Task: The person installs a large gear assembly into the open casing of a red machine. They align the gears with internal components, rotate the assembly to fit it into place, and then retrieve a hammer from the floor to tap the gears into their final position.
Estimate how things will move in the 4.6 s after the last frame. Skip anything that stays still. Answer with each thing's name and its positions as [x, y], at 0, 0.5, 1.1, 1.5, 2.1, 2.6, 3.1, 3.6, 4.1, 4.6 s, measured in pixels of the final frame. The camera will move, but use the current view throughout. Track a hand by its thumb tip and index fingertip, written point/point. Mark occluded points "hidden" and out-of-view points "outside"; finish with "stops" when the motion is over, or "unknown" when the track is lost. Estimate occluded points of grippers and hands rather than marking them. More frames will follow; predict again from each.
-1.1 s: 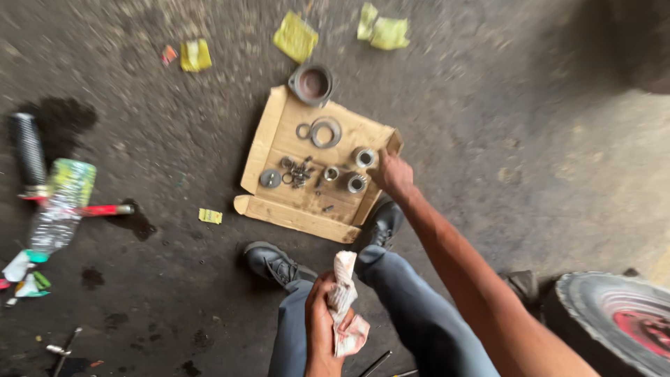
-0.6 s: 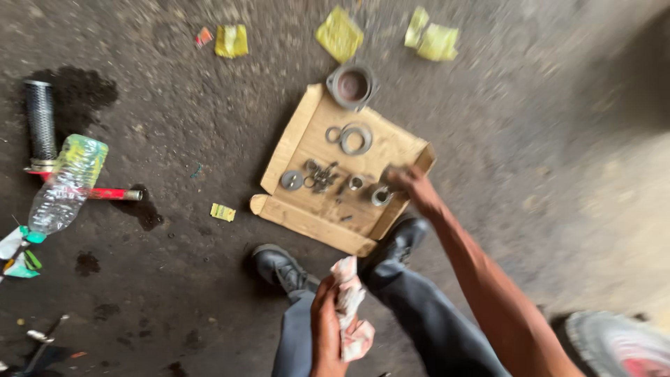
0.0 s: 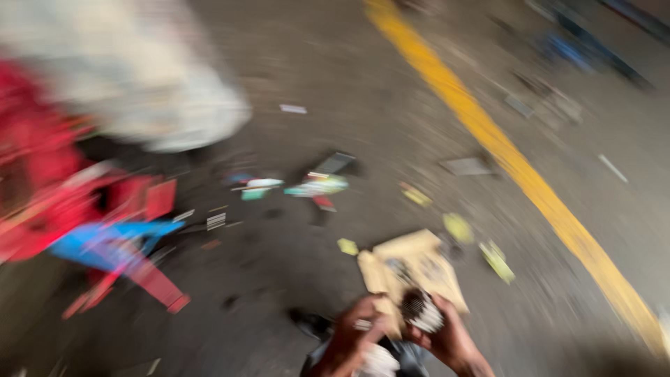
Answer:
splined metal gear sleeve: [420, 310] [178, 329] outside outside outside outside outside outside outside outside
stained white rag: [377, 361] [188, 370] outside outside outside outside outside outside outside outside
left hand: [378, 319]/[382, 300] outside/[118, 363] outside outside outside outside outside outside outside outside
right hand: [436, 297]/[409, 306] [218, 285]/[220, 286] outside outside outside outside outside outside outside outside

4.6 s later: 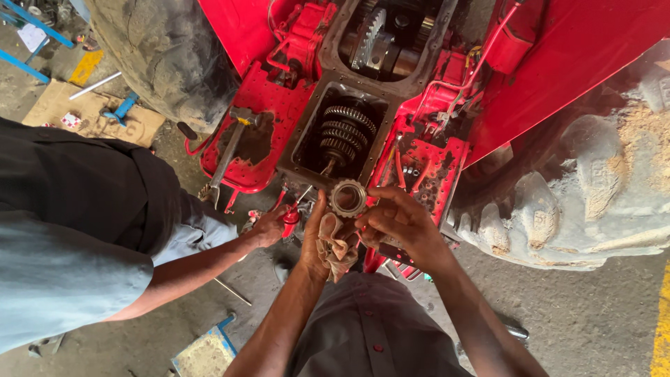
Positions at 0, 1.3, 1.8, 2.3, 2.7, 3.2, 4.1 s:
splined metal gear sleeve: [348, 198] [357, 226] [325, 239] [326, 223] [324, 218] hidden hidden
stained white rag: [336, 246] [328, 263] [315, 276] [311, 268] hidden hidden hidden
left hand: [317, 193]/[350, 202] [343, 228]/[346, 229] [314, 252]/[313, 244] [308, 248]/[311, 243] [282, 180]/[285, 186] [306, 131]/[304, 131] [305, 133]/[303, 132]
right hand: [376, 216]/[368, 194] [364, 232]/[352, 236] [327, 239]/[324, 242] [323, 227]/[325, 223] [321, 217]/[325, 215] [322, 214]/[326, 212] [330, 215]/[334, 216]

